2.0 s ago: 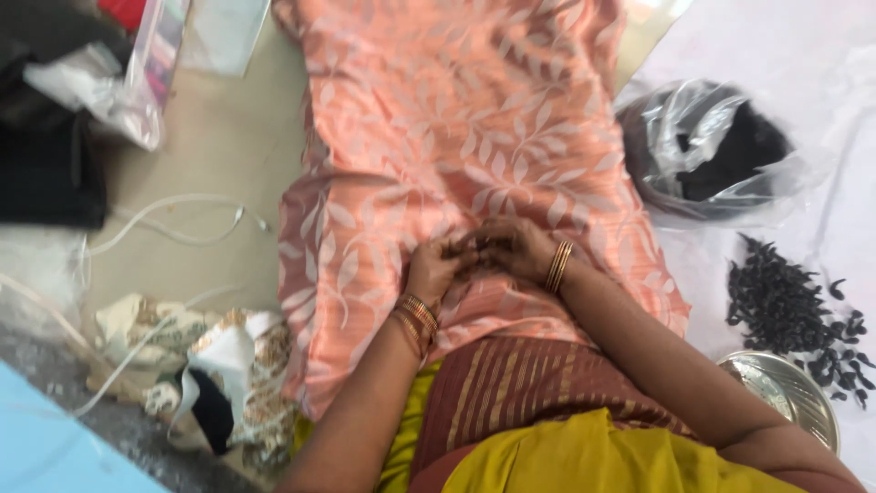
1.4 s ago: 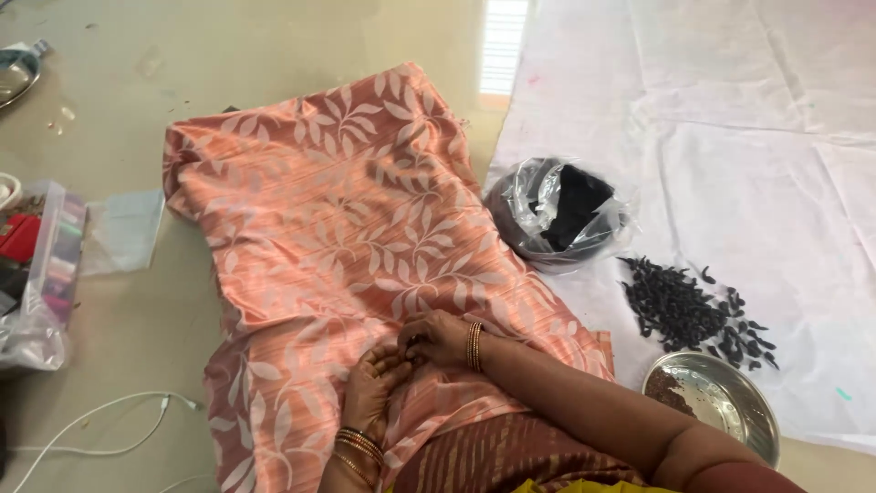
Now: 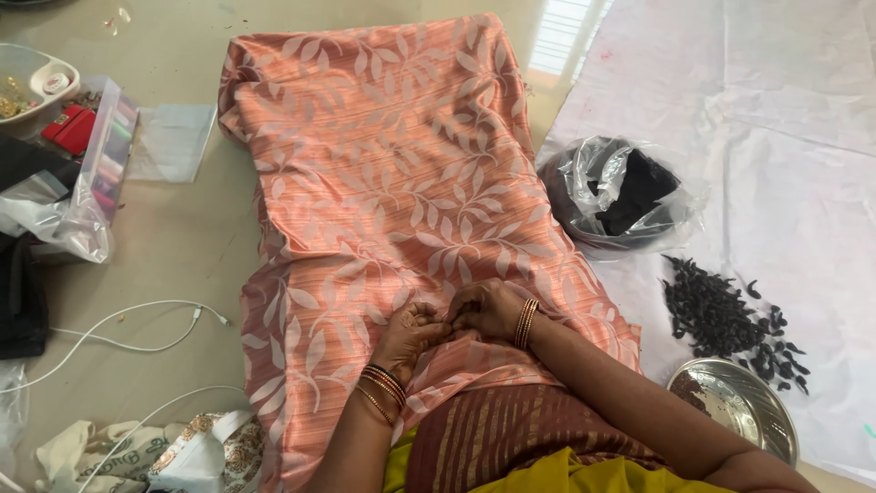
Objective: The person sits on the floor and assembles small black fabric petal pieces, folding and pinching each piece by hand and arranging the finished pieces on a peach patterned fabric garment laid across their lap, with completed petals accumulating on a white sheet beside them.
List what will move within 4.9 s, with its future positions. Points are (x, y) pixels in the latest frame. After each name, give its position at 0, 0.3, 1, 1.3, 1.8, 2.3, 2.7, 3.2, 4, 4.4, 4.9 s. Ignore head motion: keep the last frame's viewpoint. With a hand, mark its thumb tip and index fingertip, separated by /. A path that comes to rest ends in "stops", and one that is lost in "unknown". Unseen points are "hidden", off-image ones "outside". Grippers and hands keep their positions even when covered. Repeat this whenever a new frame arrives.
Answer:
left hand: (443, 323)/(436, 312) (443, 313)/(451, 314) (443, 314)/(443, 314) (442, 315)/(439, 317) (440, 316)/(438, 320) (436, 316)/(432, 314) (435, 311)/(433, 314) (446, 317)/(442, 313) (445, 315)/(441, 314) (459, 327)/(454, 324) (441, 308)/(438, 303)
right hand: (455, 326)/(453, 319) (457, 313)/(456, 307) (455, 317)/(454, 310) (456, 323)/(453, 313) (452, 323)/(450, 314) (447, 324)/(442, 314) (458, 323)/(441, 309) (452, 308)/(465, 320) (458, 312)/(448, 284) (461, 320)/(467, 294) (456, 308)/(460, 268)

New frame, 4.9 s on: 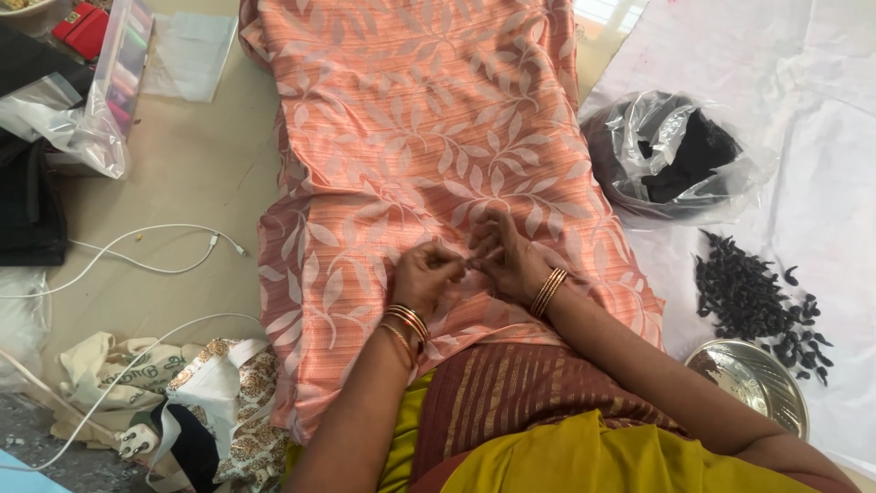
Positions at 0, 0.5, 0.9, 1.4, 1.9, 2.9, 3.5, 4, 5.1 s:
left hand: (461, 263)/(459, 258) (457, 263)/(451, 257) (469, 273)/(460, 262) (454, 255)/(441, 252) (466, 269)/(457, 260) (461, 264)/(448, 258) (469, 270)/(460, 263) (457, 258)/(442, 251) (481, 262)/(467, 255)
right hand: (477, 264)/(485, 222) (477, 281)/(455, 245) (476, 272)/(479, 225) (476, 249)/(479, 211) (475, 272)/(474, 242) (478, 278)/(479, 271) (476, 263)/(488, 274) (467, 267)/(467, 238) (487, 261)/(498, 240)

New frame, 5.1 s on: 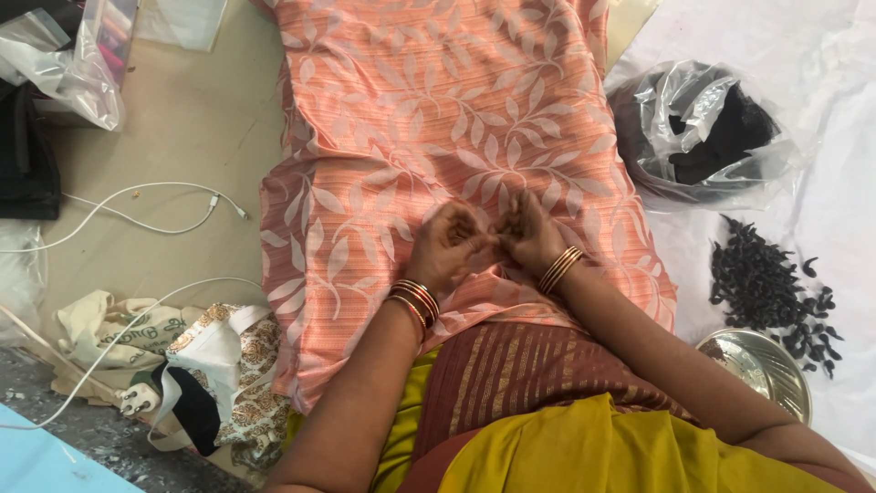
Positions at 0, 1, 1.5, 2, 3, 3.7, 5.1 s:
small twisted black fabric petal: (493, 240) (491, 243) (490, 243) (483, 241) (487, 243) (502, 235) (785, 297)
left hand: (492, 238)/(477, 230) (487, 246)/(489, 246) (484, 230)/(491, 252) (481, 233)/(481, 252) (488, 250)/(485, 247) (508, 267)/(491, 253) (486, 258)/(476, 238)
right hand: (495, 237)/(508, 216) (497, 231)/(510, 211) (502, 238)/(513, 214) (498, 244)/(490, 237) (495, 231)/(514, 214) (502, 245)/(512, 223) (784, 295)/(807, 298)

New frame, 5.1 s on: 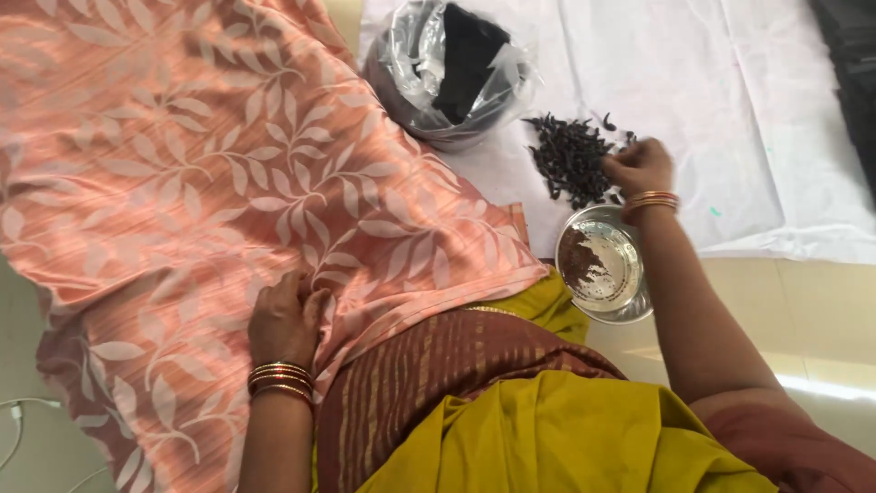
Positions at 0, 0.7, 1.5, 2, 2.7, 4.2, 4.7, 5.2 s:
peach leaf-patterned cloth: (219, 192) (219, 192) (225, 213) (240, 211) (254, 219) (242, 169) (242, 172) (251, 245)
left hand: (326, 292)/(306, 279) (201, 311)/(104, 322) (132, 335)/(104, 348) (92, 367)/(91, 385) outside/(48, 451) (0, 269)/outside (38, 266)/outside (42, 289)/outside
right hand: (607, 160)/(624, 153) (647, 183)/(634, 184) (517, 233)/(514, 233) (505, 233)/(502, 230) (497, 233)/(493, 224) unknown

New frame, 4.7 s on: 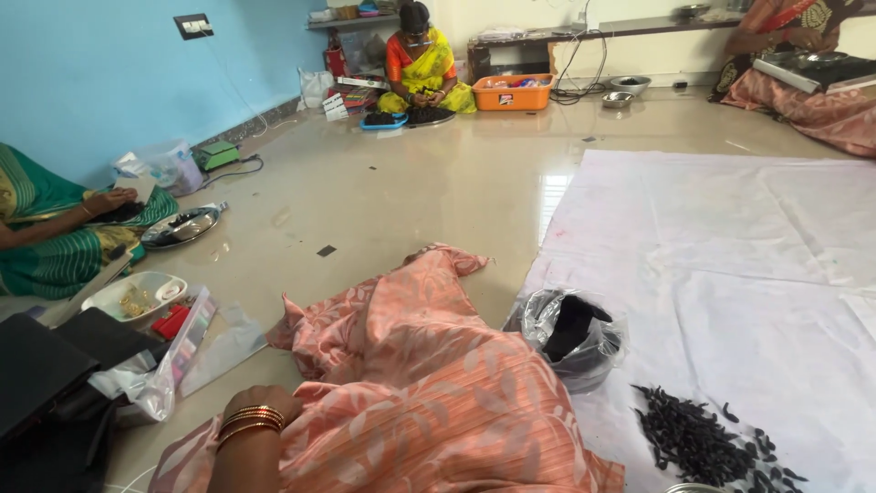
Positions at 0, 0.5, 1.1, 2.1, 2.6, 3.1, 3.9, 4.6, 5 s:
peach leaf-patterned cloth: (424, 390) (407, 445) (365, 455) (443, 454) (442, 449) (425, 447) (437, 463) (395, 484) outside
left hand: (304, 401)/(279, 405) (299, 413)/(275, 362) (147, 351)/(138, 383) (322, 453)/(294, 462) (297, 459)/(280, 472) (287, 386)/(264, 391) (339, 443)/(318, 444) (336, 469)/(322, 473) (335, 445)/(329, 444)

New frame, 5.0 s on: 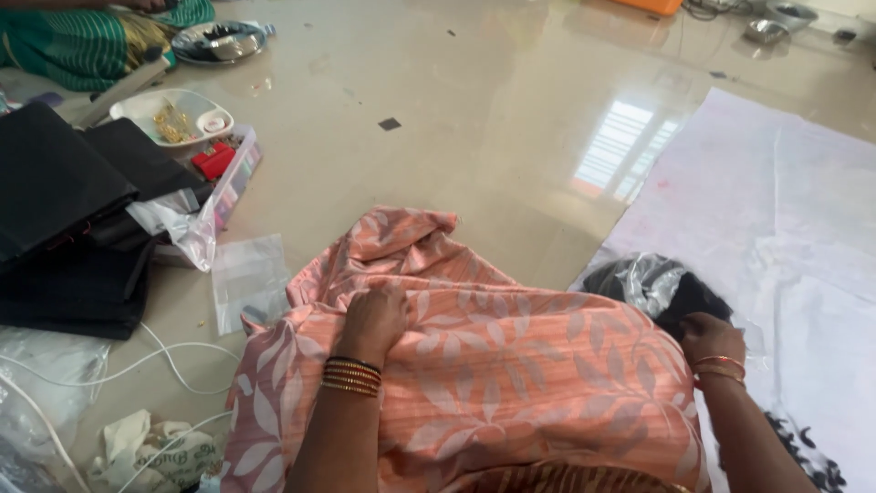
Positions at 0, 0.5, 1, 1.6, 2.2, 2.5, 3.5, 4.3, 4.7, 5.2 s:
bunch of sheer black fabric squares: (680, 319) (751, 314) (604, 397) stops
single sheer black fabric square: hidden hidden (617, 351) (547, 399) (511, 356) (512, 361) (515, 384) (523, 393) (525, 389) (531, 391)
left hand: (409, 302)/(400, 300) (476, 331)/(487, 344) (520, 376)/(521, 416) (549, 389)/(565, 390) (514, 353)/(527, 352) (514, 352)/(526, 359) (517, 376)/(534, 371) (524, 406)/(548, 385) (524, 396)/(548, 381) (525, 396)/(552, 384)
right hand: (682, 324)/(684, 318) (765, 332)/(762, 325) (636, 370)/(629, 364) (634, 425)/(630, 386) outside outside (711, 403)/(717, 379) (538, 384)/(539, 353) (539, 386)/(532, 358) (574, 381)/(558, 365)

